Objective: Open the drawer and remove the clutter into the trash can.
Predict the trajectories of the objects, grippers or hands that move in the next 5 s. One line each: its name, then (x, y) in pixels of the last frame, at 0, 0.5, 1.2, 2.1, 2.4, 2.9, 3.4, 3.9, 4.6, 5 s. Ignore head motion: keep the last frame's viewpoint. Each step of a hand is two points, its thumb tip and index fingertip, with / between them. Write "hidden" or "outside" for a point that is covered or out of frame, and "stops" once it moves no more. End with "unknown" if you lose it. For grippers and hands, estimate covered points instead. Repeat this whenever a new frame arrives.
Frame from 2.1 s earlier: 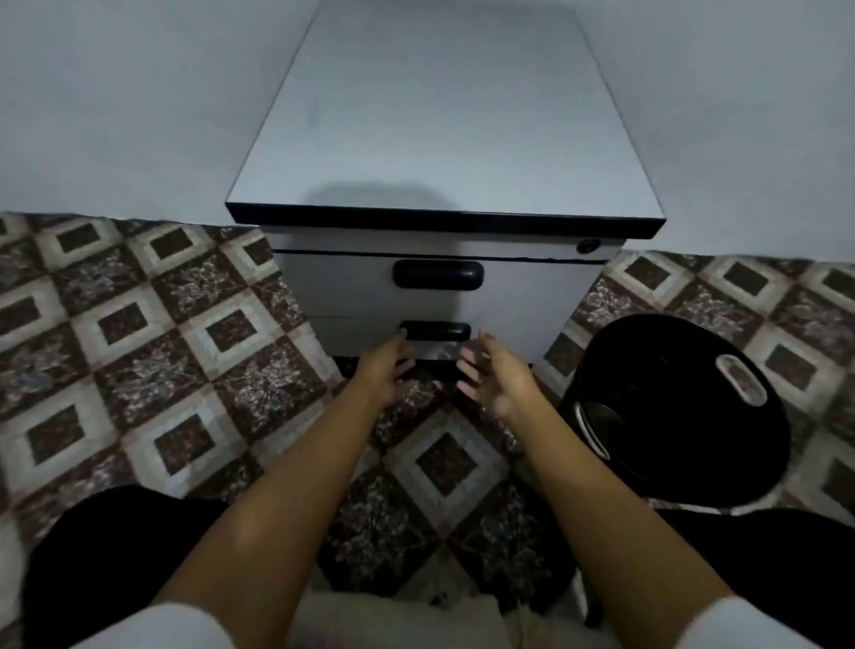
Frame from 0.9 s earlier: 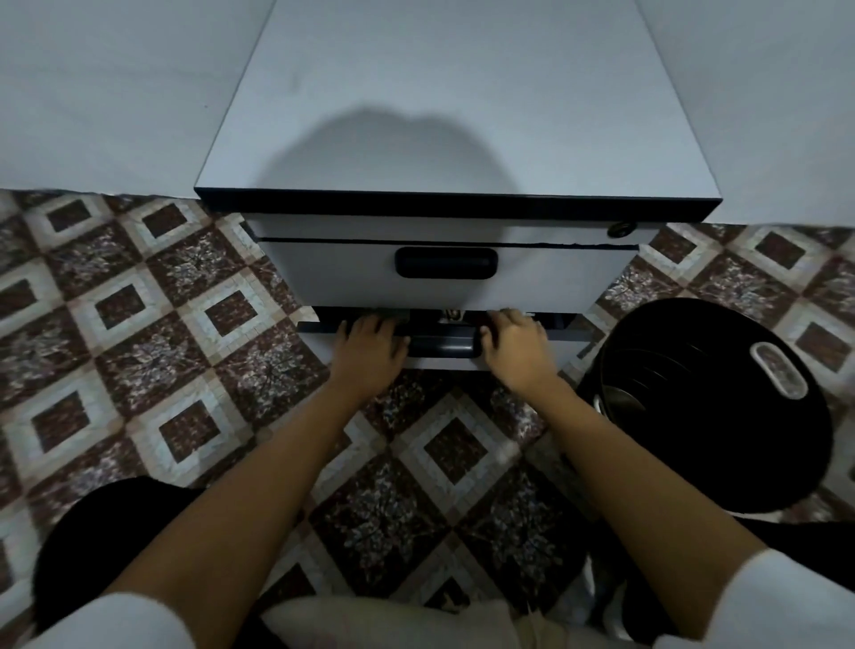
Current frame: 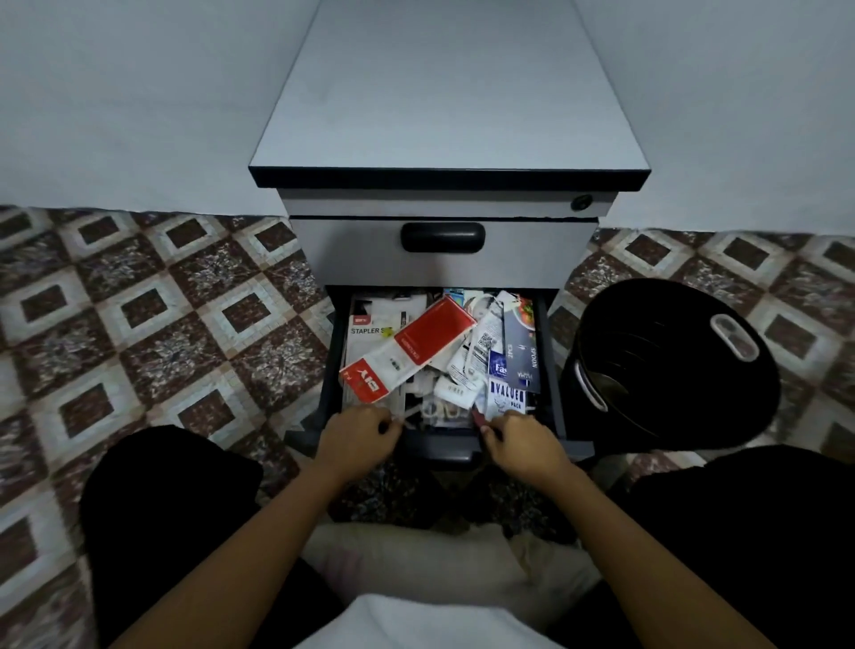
cabinet drawer with black handle: (440, 375) (439, 405) (438, 393) stops
bunch of empty stationery packaging: (441, 359) (441, 359) (441, 384) (439, 372) stops
left hand: (400, 416)/(376, 440) (403, 455)/(375, 485) (390, 391)/(377, 362) (413, 375)/(361, 369) (414, 375)/(362, 376) (407, 374)/(360, 368) (391, 382)/(353, 373) (409, 383)/(402, 379) (406, 389)/(378, 374) (407, 389)/(381, 375)
right hand: (482, 423)/(492, 431) (480, 459)/(511, 492) (523, 383)/(517, 377) (483, 384)/(529, 367) (477, 391)/(514, 377) (468, 388)/(496, 374) (458, 387)/(494, 373) (475, 376)/(489, 377) (453, 410)/(495, 353) (448, 468)/(476, 377)

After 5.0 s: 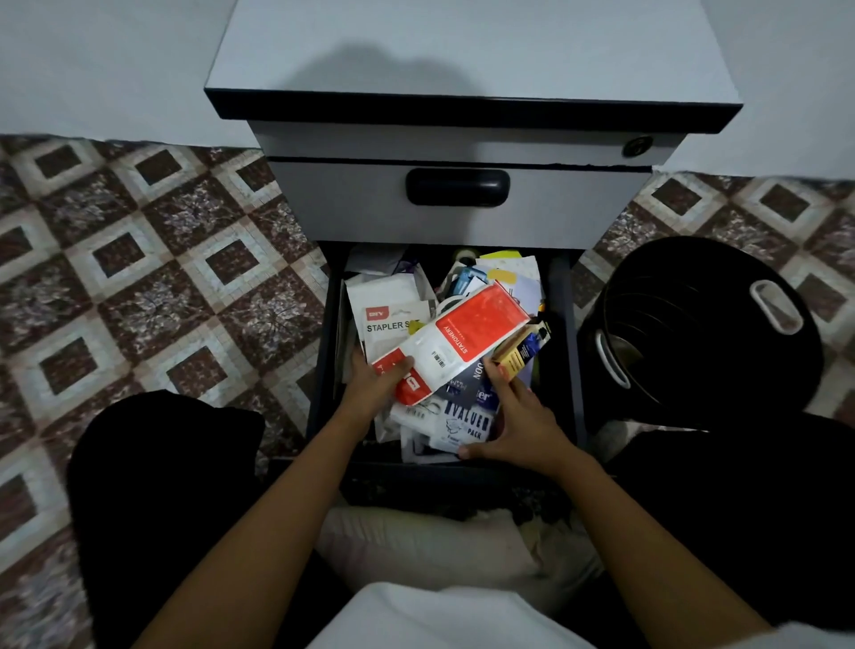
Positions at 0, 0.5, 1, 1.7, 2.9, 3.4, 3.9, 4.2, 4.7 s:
bunch of empty stationery packaging: (448, 359) (451, 357) (449, 355) (449, 358) (447, 350) (448, 348) (449, 348) (453, 356) (458, 379)
left hand: (411, 362)/(382, 343) (417, 366)/(367, 317) (420, 365)/(381, 321) (417, 367)/(379, 320) (428, 357)/(391, 318) (426, 346)/(394, 308) (428, 349)/(402, 310) (431, 355)/(404, 313) (428, 373)/(396, 324)
right hand: (455, 452)/(488, 351) (445, 407)/(469, 348) (465, 344)/(540, 317) (464, 361)/(520, 320) (469, 354)/(523, 313) (469, 347)/(525, 305) (474, 345)/(528, 300) (479, 353)/(534, 306) (482, 372)/(547, 321)

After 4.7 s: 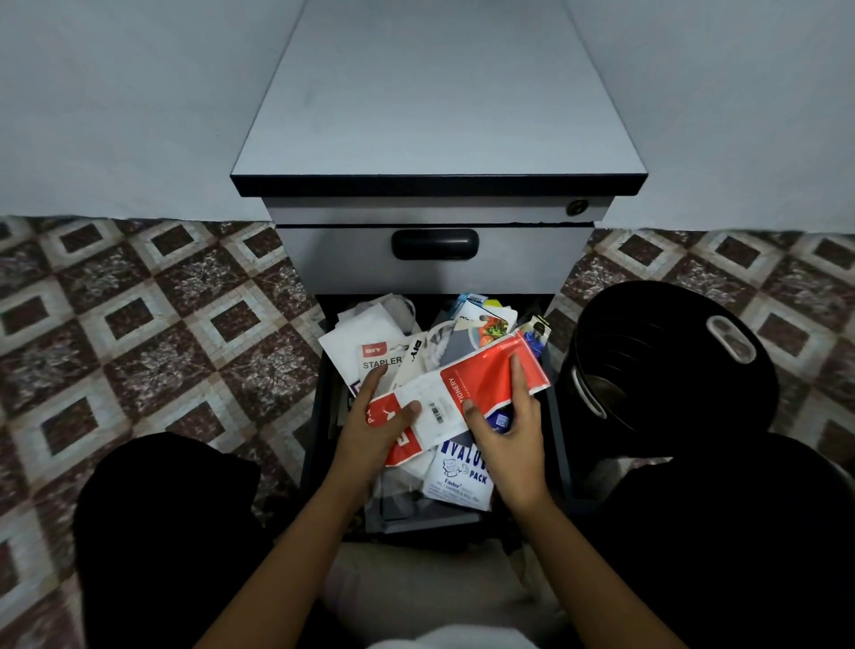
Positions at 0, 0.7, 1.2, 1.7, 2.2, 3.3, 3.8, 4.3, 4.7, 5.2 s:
bunch of empty stationery packaging: (441, 404) (495, 400) (629, 396) (681, 380) (671, 373) (645, 373) (640, 364) stops
black and white stapler box: hidden (366, 372) (366, 372) (366, 372) (366, 372) (366, 372) (366, 372) (366, 372) (370, 370) (398, 386)
left hand: (415, 403)/(386, 361) (471, 396)/(444, 346) (615, 386)/(596, 336) (675, 362)/(656, 327) (660, 358)/(650, 329) (630, 327)/(621, 319) (555, 339)/(560, 336) (395, 390)/(379, 365) (385, 398)/(361, 372) (395, 423)/(388, 384)
right hand: (463, 400)/(517, 352) (528, 404)/(596, 357) (670, 405)/(760, 385) (722, 381)/(793, 374) (702, 376)/(764, 369) (704, 369)/(698, 365) (607, 354)/(604, 342) (447, 392)/(443, 379) (433, 389)/(431, 382) (418, 355)/(408, 331)

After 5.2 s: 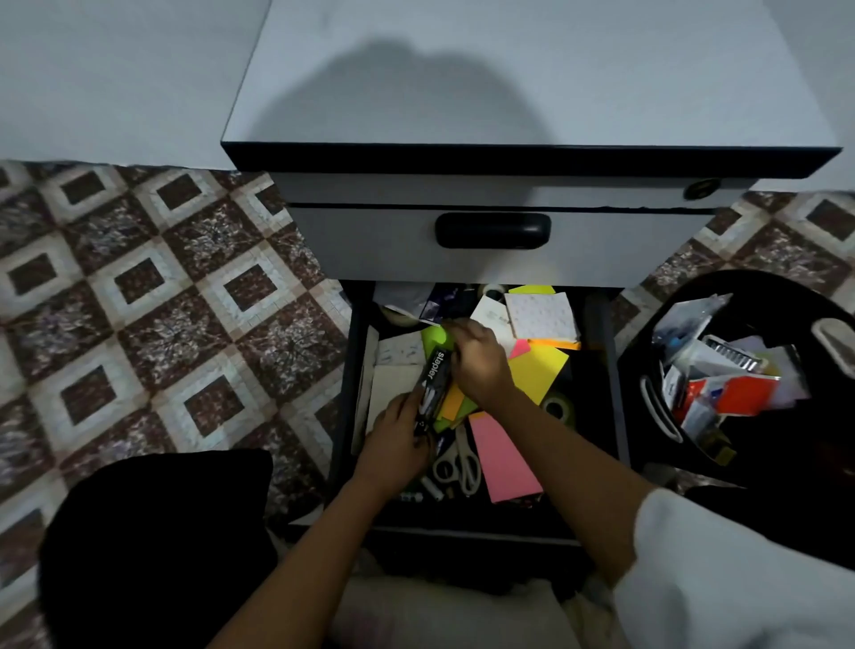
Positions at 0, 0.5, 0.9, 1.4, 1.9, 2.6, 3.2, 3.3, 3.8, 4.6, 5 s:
black and white stapler box: (433, 388) (433, 386) (429, 394) (429, 394) (451, 385) (444, 400) (449, 381) (461, 385) (620, 370) (709, 365) (701, 347)
white and purple plastic wrapper: (414, 302) (414, 305) (445, 323) (501, 349) (506, 376) (519, 414) (523, 414) (528, 415) (717, 398) (802, 396) (793, 402)
left hand: (429, 430)/(420, 383) (416, 417)/(411, 392) (373, 411)/(371, 369) (348, 409)/(338, 358) (440, 414)/(437, 393) (447, 404)/(425, 389) (449, 383)/(457, 369) (462, 390)/(473, 382) (635, 381)/(640, 371) (753, 366)/(733, 334) (741, 353)/(724, 328)
right hand: (457, 353)/(444, 322) (444, 329)/(434, 294) (489, 362)/(482, 350) (530, 414)/(521, 395) (521, 441)/(523, 436) (552, 395)/(548, 384) (552, 399)/(554, 380) (550, 400)/(549, 379) (769, 394)/(775, 381) outside (808, 398)/(836, 381)

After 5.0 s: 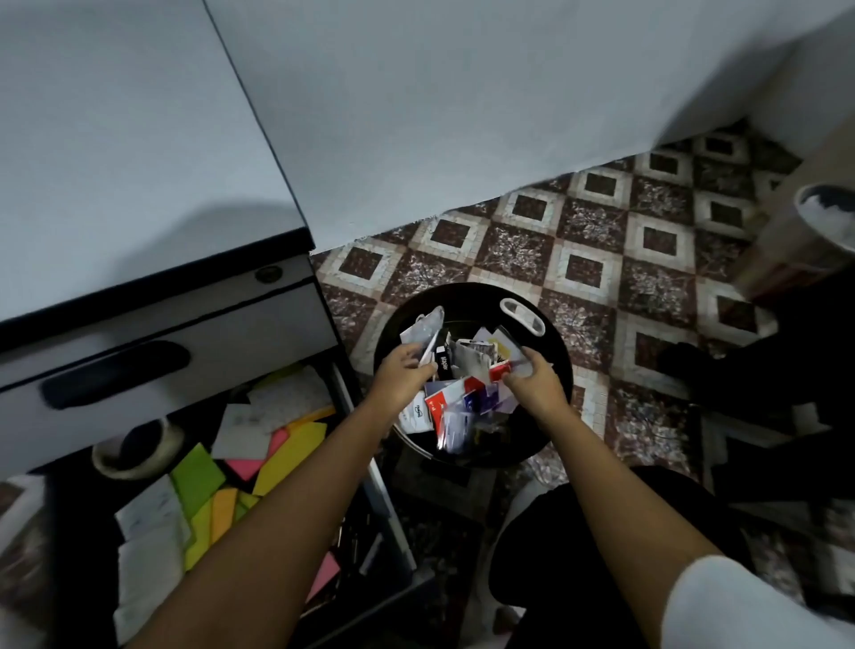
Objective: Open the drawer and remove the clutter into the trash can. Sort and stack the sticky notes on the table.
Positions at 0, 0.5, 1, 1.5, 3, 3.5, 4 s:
white and purple plastic wrapper: (508, 375) (510, 403) stops
large pink sticky note pad: (319, 573) (319, 573) (298, 549) (293, 542) (261, 564) (253, 566) (226, 563)
large yellow sticky note pad: (295, 459) (295, 459) (295, 459) (295, 459) (287, 464) (293, 521) (270, 546)
left hand: (435, 363)/(425, 345) (300, 459)/(300, 437) (206, 569)/(201, 551) (215, 574)/(217, 552) (209, 584)/(193, 567) (201, 611)/(194, 573) (177, 597)/(193, 559)
right hand: (504, 371)/(523, 346) (416, 418)/(420, 394) (289, 556)/(302, 516) (289, 534)/(292, 510) (306, 452)/(308, 460) (322, 508)/(322, 497) (293, 551)/(304, 524)

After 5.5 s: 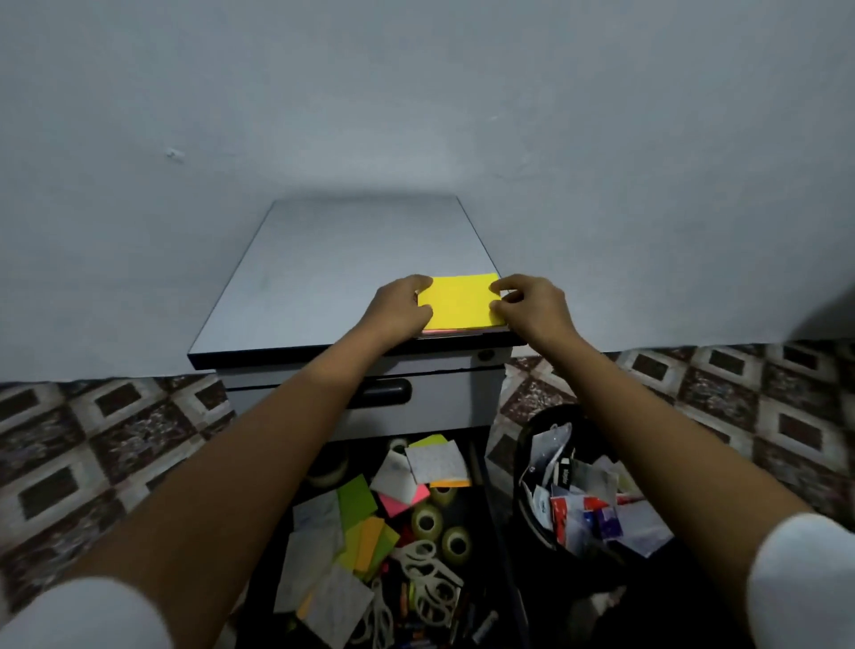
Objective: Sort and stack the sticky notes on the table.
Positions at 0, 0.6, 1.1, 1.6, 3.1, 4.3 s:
bunch of yellow-green sticky notes: (363, 549) (363, 549) (363, 549) (363, 549) (364, 568) (337, 569)
orange sticky note pad: (370, 542) (370, 542) (370, 542) (370, 542) (366, 531) (386, 550)
left hand: (424, 309)/(430, 277) (439, 322)/(436, 306) (431, 323)/(432, 299) (349, 502)/(350, 480) (329, 542)/(342, 542) (315, 560)/(322, 547)
right hand: (496, 299)/(491, 283) (480, 323)/(489, 300) (481, 331)/(489, 302) (406, 526)/(412, 504) (385, 538)/(378, 532) (402, 510)/(401, 511)

